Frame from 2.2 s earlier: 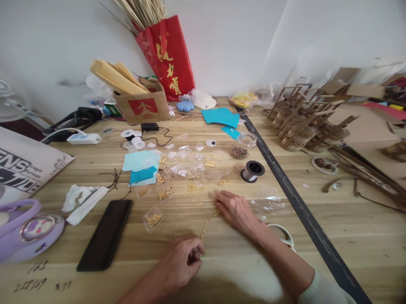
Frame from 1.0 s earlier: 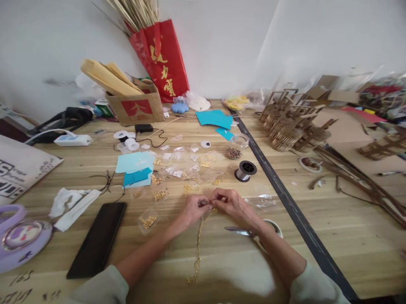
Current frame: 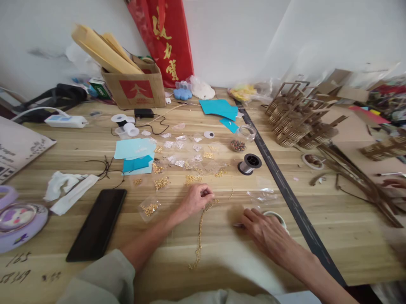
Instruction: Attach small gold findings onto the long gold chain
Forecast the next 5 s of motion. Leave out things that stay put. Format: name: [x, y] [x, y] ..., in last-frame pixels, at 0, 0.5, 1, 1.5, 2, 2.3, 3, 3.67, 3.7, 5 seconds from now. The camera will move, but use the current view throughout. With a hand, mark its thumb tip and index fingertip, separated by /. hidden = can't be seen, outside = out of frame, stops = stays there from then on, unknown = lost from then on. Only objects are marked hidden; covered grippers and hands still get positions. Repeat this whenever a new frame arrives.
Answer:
long gold chain: [200, 232] [200, 233] [200, 231] [202, 229] [204, 229] [203, 228] [205, 224] [223, 232] [223, 232] [218, 244]
right hand: [251, 225]/[244, 229] [218, 237]/[212, 240] [197, 274]/[199, 273] [206, 268]/[203, 269] [213, 248]/[208, 240] [213, 251]/[210, 239] [223, 240]/[223, 246] [244, 269]/[243, 280] [243, 271]/[243, 280] [226, 209]/[220, 207]

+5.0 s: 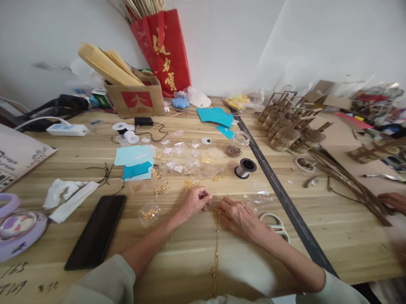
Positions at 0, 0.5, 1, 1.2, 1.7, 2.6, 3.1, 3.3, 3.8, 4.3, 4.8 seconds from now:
long gold chain: [217, 247] [215, 240] [214, 230] [215, 231] [214, 230] [214, 231] [214, 231] [215, 235] [220, 236] stops
right hand: [224, 212]/[218, 211] [215, 198]/[215, 198] [214, 190]/[213, 190] [220, 201]/[219, 203] [219, 245]/[219, 250] [219, 262]/[221, 265] [222, 254]/[223, 262] [231, 256]/[233, 265] [236, 269]/[238, 281] [236, 274]/[232, 283] [239, 267]/[242, 275]

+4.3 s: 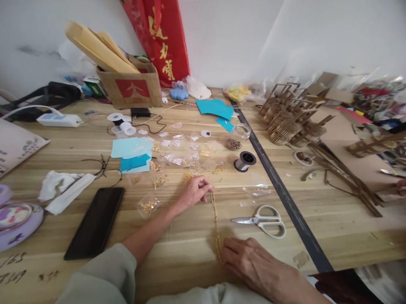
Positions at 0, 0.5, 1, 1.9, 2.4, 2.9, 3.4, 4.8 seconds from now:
long gold chain: [217, 227] [217, 229] [217, 226] [222, 215] [219, 217] [219, 226] [219, 225] [222, 221]
right hand: [233, 262]/[230, 270] [237, 256]/[239, 262] [234, 250]/[239, 253] [252, 238]/[241, 244] [220, 266]/[224, 274] [230, 253]/[234, 255] [229, 252]/[228, 257] [239, 258]/[238, 267]

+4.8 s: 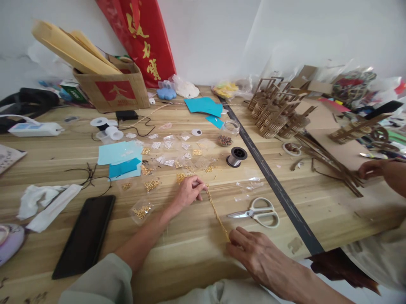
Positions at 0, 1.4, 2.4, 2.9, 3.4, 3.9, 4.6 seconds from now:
right hand: [236, 253]/[236, 262] [225, 212]/[221, 215] [224, 216]/[225, 219] [228, 225]/[225, 231] [224, 228]/[225, 231] [231, 238]/[228, 234] [230, 234]/[228, 240]

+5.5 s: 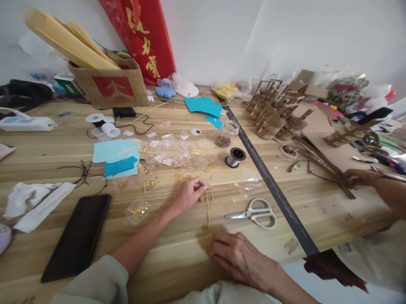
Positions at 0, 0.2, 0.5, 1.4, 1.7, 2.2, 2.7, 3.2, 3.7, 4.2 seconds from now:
long gold chain: [209, 220] [208, 220] [212, 215] [213, 223] [214, 223] [212, 223] [214, 225] stops
right hand: [214, 255]/[217, 264] [219, 247]/[221, 254] [235, 228]/[234, 234] [227, 256]/[227, 261] [223, 240]/[222, 245] [216, 244]/[216, 247] [225, 248]/[226, 251] [224, 256]/[221, 258] [222, 266]/[226, 268] [224, 252]/[226, 257]

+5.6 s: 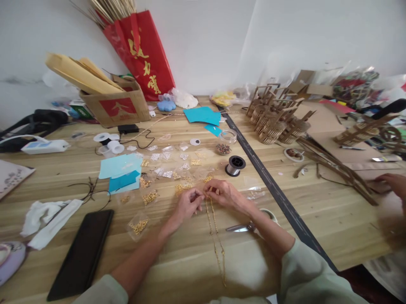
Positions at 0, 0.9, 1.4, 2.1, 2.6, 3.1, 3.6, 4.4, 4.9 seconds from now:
left hand: [206, 197]/[204, 200] [204, 194]/[202, 198] [203, 193]/[200, 197] [198, 188]/[196, 194] [196, 187]/[195, 193] [193, 185]/[192, 192] stops
right hand: [207, 193]/[204, 193] [205, 197]/[204, 196] [208, 194]/[205, 197] [209, 194]/[206, 195] [210, 185]/[207, 187] [211, 185]/[208, 187] [213, 183]/[210, 184] [218, 176]/[216, 177] [199, 190]/[197, 186]

